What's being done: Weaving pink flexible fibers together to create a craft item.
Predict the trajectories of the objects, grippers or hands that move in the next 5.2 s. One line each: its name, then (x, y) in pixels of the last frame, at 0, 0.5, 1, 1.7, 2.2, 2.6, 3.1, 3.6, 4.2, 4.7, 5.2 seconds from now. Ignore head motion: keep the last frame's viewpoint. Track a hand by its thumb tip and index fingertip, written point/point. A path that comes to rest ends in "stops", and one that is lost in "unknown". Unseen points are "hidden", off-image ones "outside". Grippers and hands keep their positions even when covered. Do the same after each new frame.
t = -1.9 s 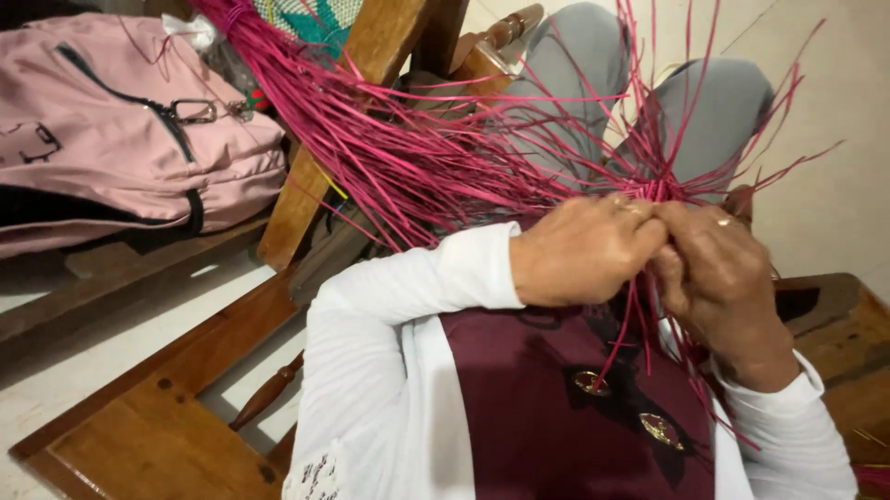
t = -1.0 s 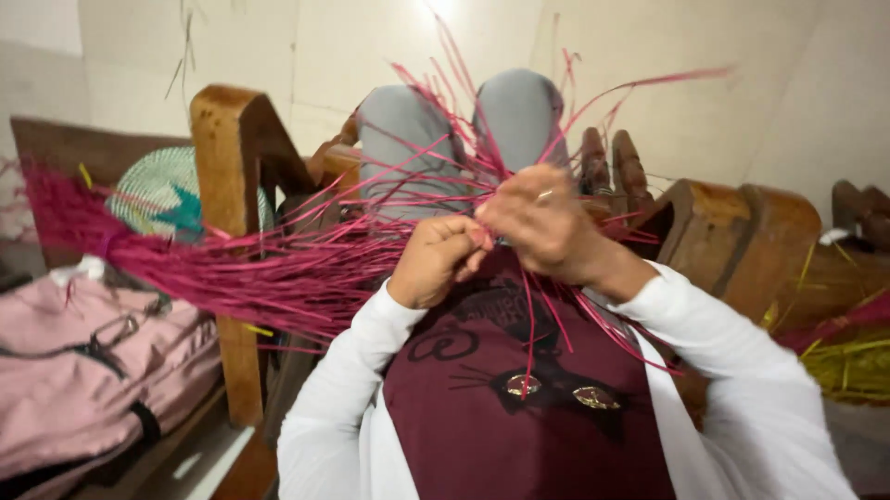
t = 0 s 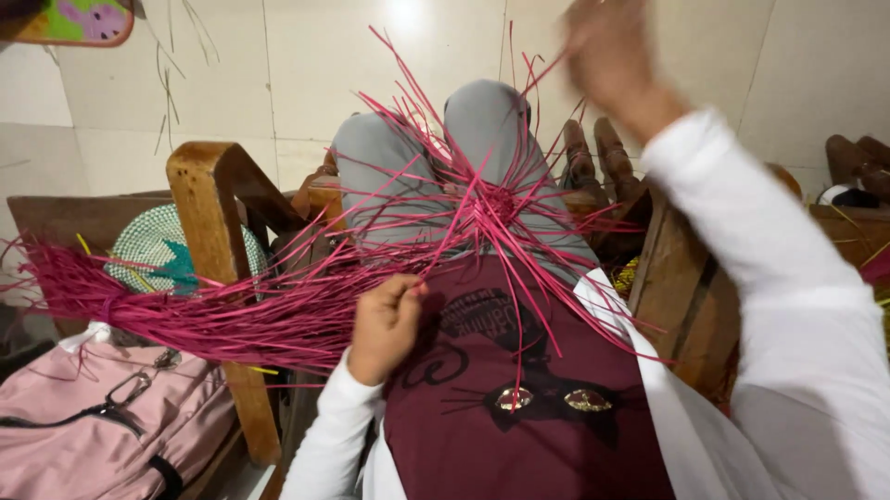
single pink fiber strand: (489, 156) (455, 240) (328, 126) (452, 164) (413, 166) (476, 190) hidden hidden hidden hidden hidden
left hand: (412, 288)/(425, 286) (435, 284)/(451, 283) (367, 196)/(366, 194) (430, 156)/(434, 150) (332, 191)/(339, 188) (466, 195)/(462, 212) (474, 188)/(474, 189) (478, 198)/(484, 198) (479, 202)/(488, 200) (490, 205)/(488, 202) (488, 208)/(493, 209)

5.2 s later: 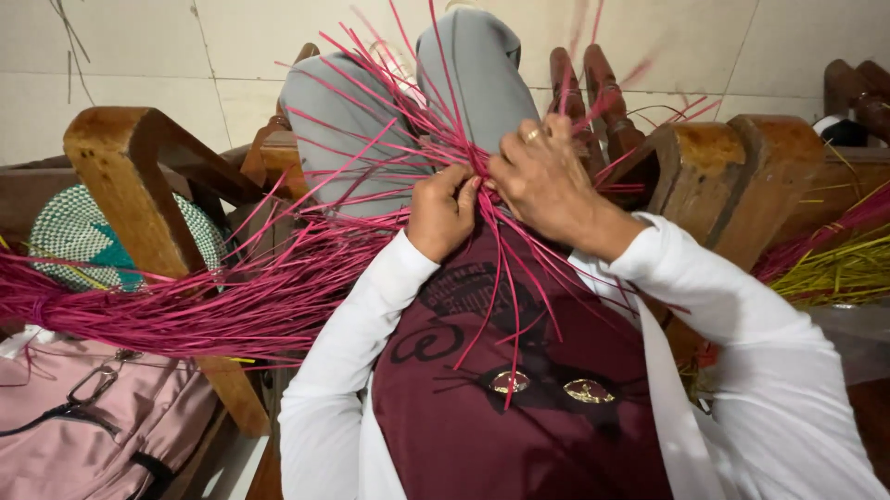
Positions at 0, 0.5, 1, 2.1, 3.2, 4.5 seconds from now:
left hand: (473, 180)/(479, 180) (472, 179)/(479, 182) (471, 164)/(473, 169) (483, 169)/(478, 156) (470, 167)/(475, 161) (471, 176)/(477, 174)
right hand: (487, 181)/(503, 172) (489, 213)/(500, 213) (488, 190)/(489, 188) (483, 166)/(472, 156) (482, 199)/(497, 151) (475, 177)/(472, 162)

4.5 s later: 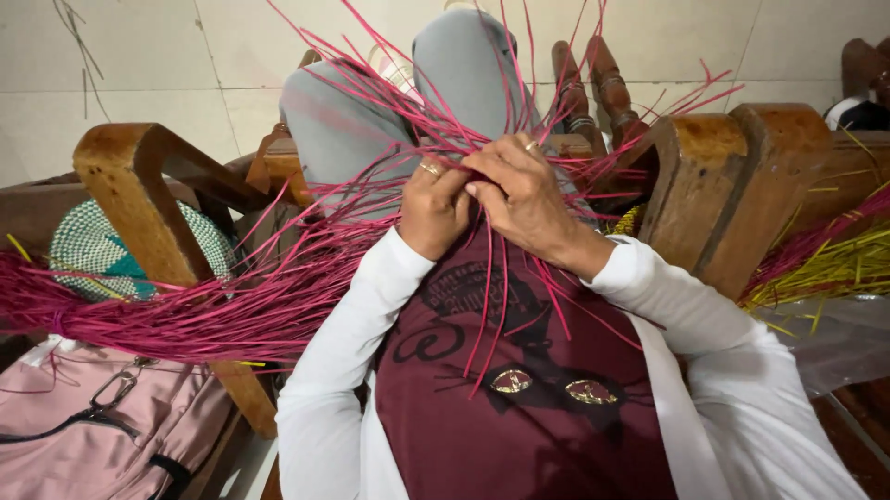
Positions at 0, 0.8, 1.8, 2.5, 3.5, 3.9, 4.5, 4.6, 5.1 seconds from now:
pink woven piece with radiating fibers: (481, 164) (493, 173) (489, 174) (471, 164) (498, 160) (501, 162) (485, 170) (484, 170) (499, 166)
right hand: (468, 179)/(464, 164) (490, 206)/(497, 197) (500, 180)/(505, 184) (459, 181)/(452, 175) (498, 194)/(504, 195) (501, 197)/(510, 202) (480, 161)/(483, 168) (474, 165)/(484, 170) (490, 235)/(493, 243)

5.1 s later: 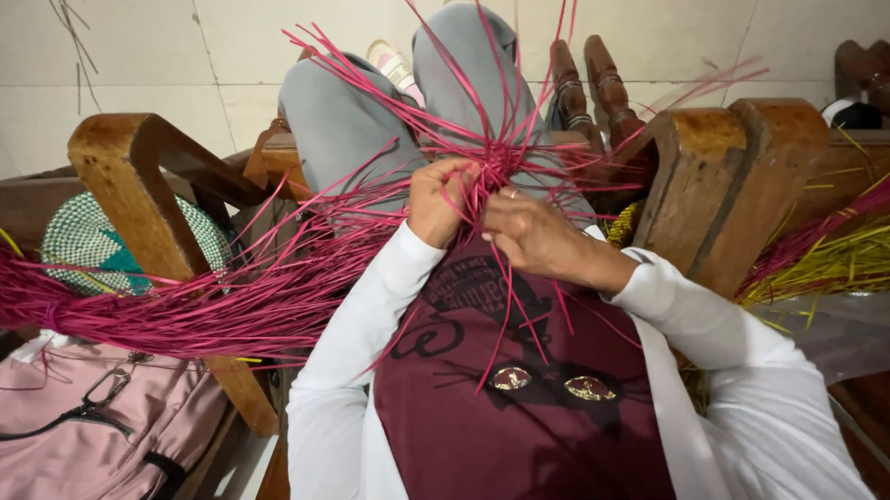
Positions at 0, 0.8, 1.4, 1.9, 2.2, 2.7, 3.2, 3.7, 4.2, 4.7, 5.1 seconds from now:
pink woven piece with radiating fibers: (498, 161) (489, 164) (486, 148) (478, 155) (474, 149) (499, 159) (511, 162) (488, 168) stops
left hand: (479, 171)/(484, 173) (490, 166)/(491, 175) (473, 151)/(471, 165) (476, 156)/(471, 145) (478, 161)/(475, 148) (482, 162)/(471, 151) (492, 175)/(485, 171) (478, 170)/(482, 176) (477, 167)/(488, 167) (478, 172)/(489, 177) (479, 177)/(489, 179)
right hand: (488, 230)/(492, 238) (495, 168)/(487, 175) (872, 54)/(758, 49) (484, 163)/(475, 145) (481, 161)/(473, 147) (445, 215)/(444, 220) (458, 233)/(446, 221) (492, 176)/(479, 165) (489, 165)/(491, 164) (501, 178)/(494, 183) (493, 186)/(490, 189)

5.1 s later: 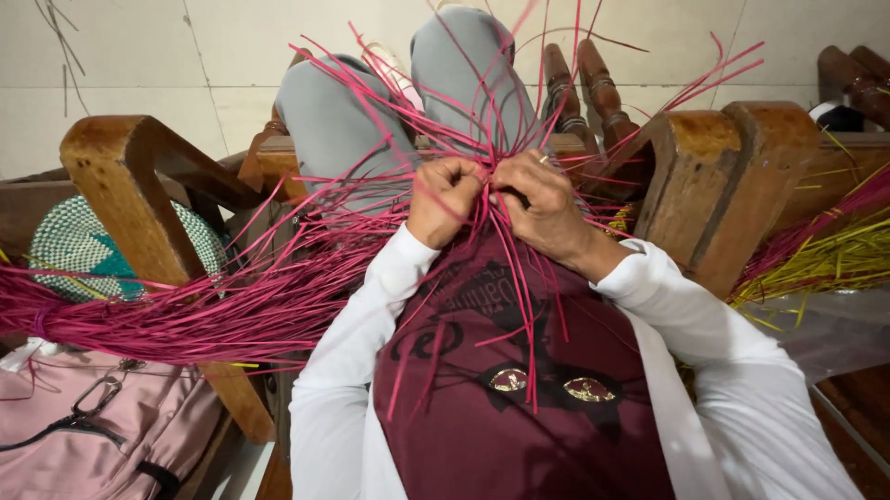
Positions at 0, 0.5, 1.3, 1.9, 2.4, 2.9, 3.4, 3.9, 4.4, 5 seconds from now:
left hand: (478, 176)/(487, 179) (487, 178)/(498, 177) (482, 180)/(485, 184) (485, 179)/(490, 179) (488, 178)/(493, 184) (492, 181)/(492, 180) (479, 172)/(486, 170) (480, 170)/(483, 162) (487, 172)/(482, 153) (492, 190)/(483, 182)
right hand: (493, 186)/(490, 188) (493, 171)/(500, 178) (490, 179)/(490, 181) (492, 158)/(498, 157) (504, 203)/(504, 202) (500, 155)/(492, 167) (491, 167)/(486, 163) (493, 205)/(491, 211) (490, 172)/(488, 168) (443, 247)/(441, 247)

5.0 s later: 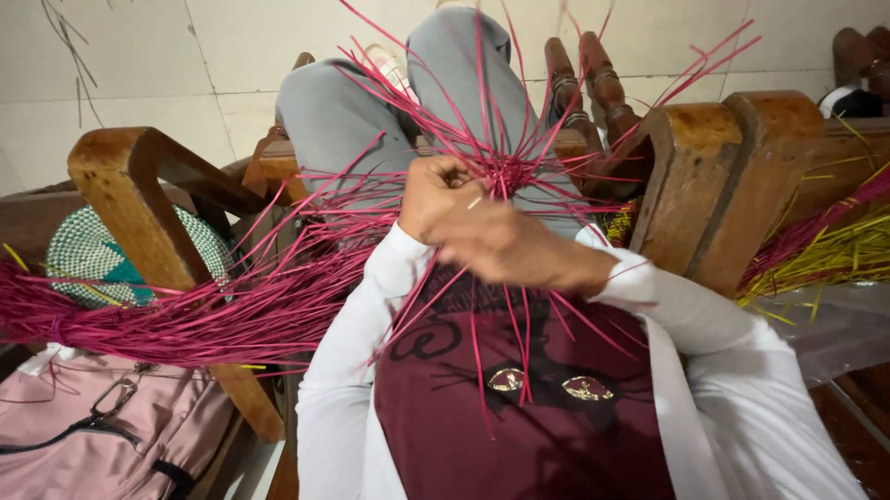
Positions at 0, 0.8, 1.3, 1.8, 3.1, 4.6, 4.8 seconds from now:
pink woven piece with radiating fibers: (503, 172) (492, 170) (492, 172) (495, 163) (492, 174) (479, 137) (480, 139)
left hand: (490, 189)/(481, 181) (484, 170)/(492, 172) (480, 172)/(488, 176) (482, 177)/(488, 166) (479, 179)/(489, 179) (471, 137)/(468, 151) (472, 140)/(473, 139)
right hand: (438, 247)/(437, 247) (489, 166)/(481, 160) (505, 195)/(489, 181) (490, 168)/(499, 161) (504, 191)/(502, 203) (504, 234)/(507, 231) (523, 207)/(523, 207)

